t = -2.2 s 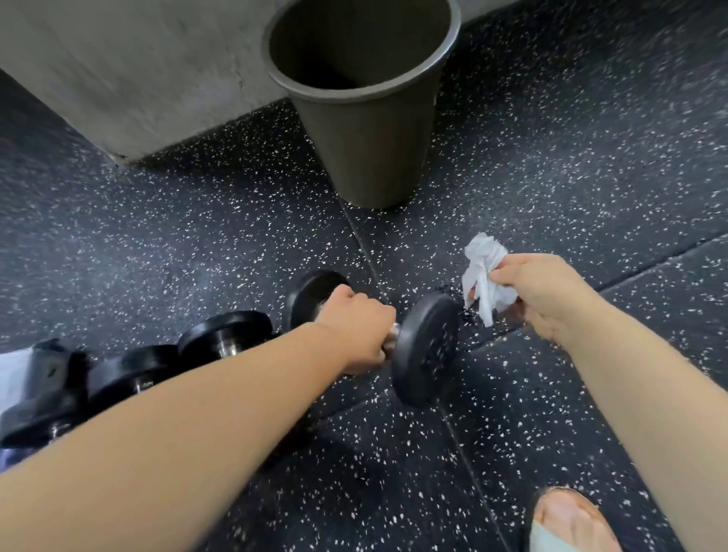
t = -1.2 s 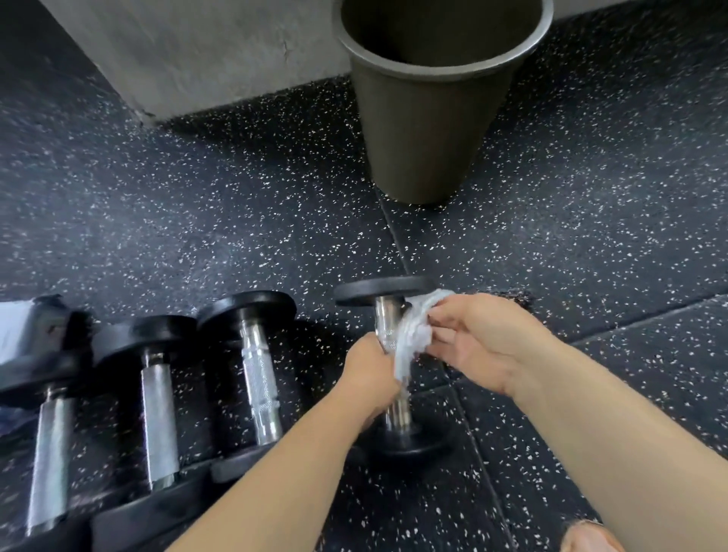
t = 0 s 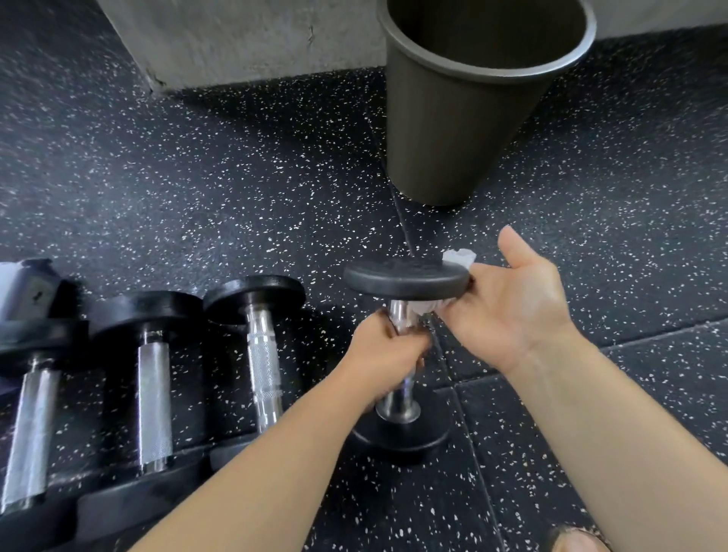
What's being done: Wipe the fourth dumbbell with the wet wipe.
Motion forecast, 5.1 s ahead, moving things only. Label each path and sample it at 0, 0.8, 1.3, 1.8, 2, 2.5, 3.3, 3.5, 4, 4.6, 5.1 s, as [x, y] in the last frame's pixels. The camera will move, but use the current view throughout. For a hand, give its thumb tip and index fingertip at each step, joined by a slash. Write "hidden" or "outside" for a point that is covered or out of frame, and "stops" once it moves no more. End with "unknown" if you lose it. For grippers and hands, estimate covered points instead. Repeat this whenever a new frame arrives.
small black dumbbell with chrome handle: [400, 351] [394, 348] [389, 344] [397, 359] [390, 358] [385, 357] [383, 356] [379, 355] [378, 353] [384, 349] [381, 345]
white wet wipe: [444, 285] [449, 291] [442, 273] [432, 276] [439, 298] [429, 278] [417, 296] [401, 291] [404, 287] [423, 296] [415, 278]
left hand: [421, 344]/[423, 342] [413, 328]/[405, 296] [432, 328]/[401, 318] [430, 341]/[417, 341] [412, 346]/[407, 339] [428, 343]/[392, 321] [403, 331]/[397, 328] [399, 333]/[390, 326] [403, 334]/[370, 323] [409, 332]/[404, 337] [418, 328]/[382, 318]
right hand: [499, 234]/[443, 266] [498, 235]/[435, 262] [491, 227]/[417, 263] [480, 234]/[412, 269] [494, 228]/[487, 269] [479, 230]/[412, 272] [473, 222]/[434, 265] [449, 221]/[387, 256] [453, 212]/[426, 258] [472, 215]/[397, 250] [460, 212]/[402, 243]

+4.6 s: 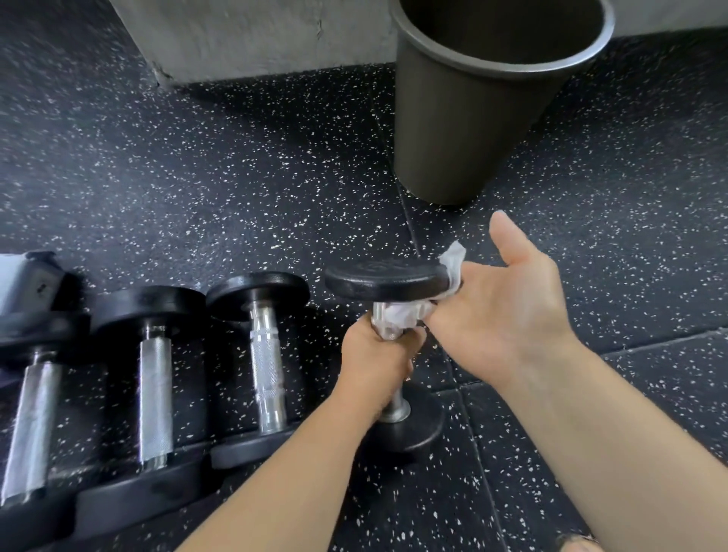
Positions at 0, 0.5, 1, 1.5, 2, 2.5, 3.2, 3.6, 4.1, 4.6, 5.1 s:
small black dumbbell with chrome handle: [389, 348] [386, 345] [397, 363] [392, 357] [390, 353] [396, 352] [402, 355] [422, 371] [429, 379] [404, 355] [401, 354]
white wet wipe: [432, 296] [424, 277] [425, 267] [425, 303] [441, 282] [406, 258] [371, 277] [396, 284] [484, 297] [459, 320] [491, 274]
left hand: [415, 332]/[411, 337] [424, 328]/[388, 317] [433, 346]/[417, 349] [424, 346]/[415, 347] [423, 341]/[404, 336] [414, 339]/[411, 344] [421, 351]/[418, 349] [437, 367]/[430, 362] [439, 377]/[434, 378] [416, 350]/[412, 347] [420, 350]/[409, 344]
right hand: [485, 213]/[406, 248] [471, 210]/[411, 241] [461, 234]/[402, 269] [470, 247]/[414, 266] [449, 281]/[439, 244] [426, 277]/[398, 251] [417, 297]/[378, 299] [406, 263]/[399, 283] [472, 297]/[491, 289] [452, 291]/[461, 325] [492, 263]/[462, 265]

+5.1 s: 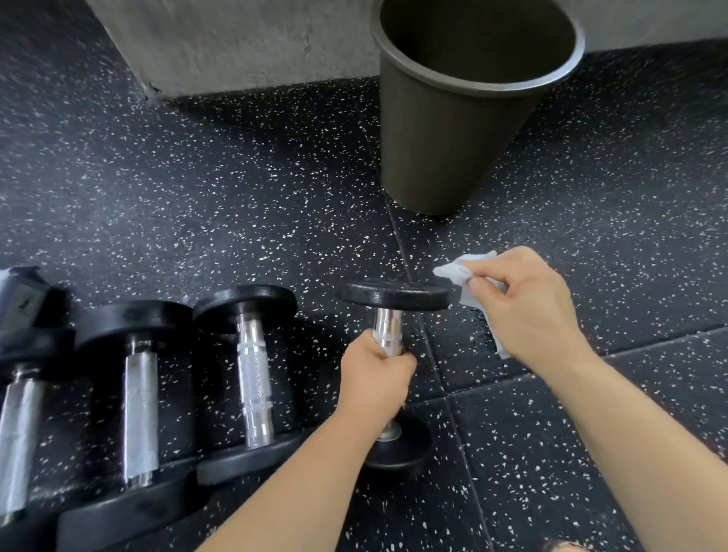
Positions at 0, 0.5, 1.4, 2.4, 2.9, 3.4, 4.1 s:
white wet wipe: [472, 285] [439, 292] [441, 286] [427, 282] [373, 270] [456, 304] [415, 288]
left hand: [406, 359]/[395, 354] [405, 364]/[393, 360] [413, 372]/[401, 365] [409, 365]/[399, 361] [419, 363]/[397, 355] [417, 362]/[400, 352] [402, 365]/[392, 358]
right hand: [473, 274]/[444, 277] [455, 289]/[424, 293] [466, 301]/[443, 305] [440, 295]/[403, 298] [392, 282]/[405, 293] [458, 291]/[446, 289] [413, 284]/[397, 282]

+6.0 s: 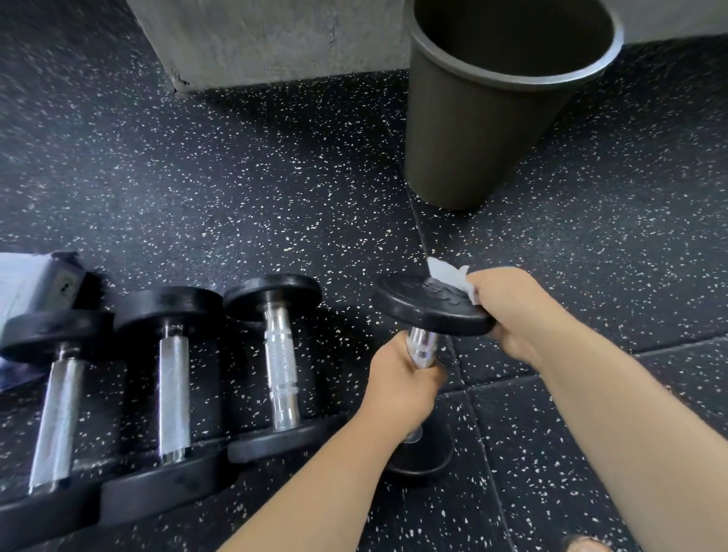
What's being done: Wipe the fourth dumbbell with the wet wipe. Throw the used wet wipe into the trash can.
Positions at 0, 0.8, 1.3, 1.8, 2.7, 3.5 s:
small black dumbbell with chrome handle: [419, 371] [385, 332] [385, 335] [396, 342] [397, 354] [397, 354]
white wet wipe: [452, 278] [472, 331] [466, 371] [459, 364] [556, 223] hidden
left hand: [434, 370]/[426, 363] [412, 332]/[392, 320] [415, 352]/[397, 350] [432, 361]/[412, 364] [455, 203]/[461, 182] unknown
right hand: [462, 294]/[452, 291] [489, 337]/[469, 315] [485, 365]/[459, 351] [478, 362]/[452, 348] [584, 191]/[556, 191] unknown

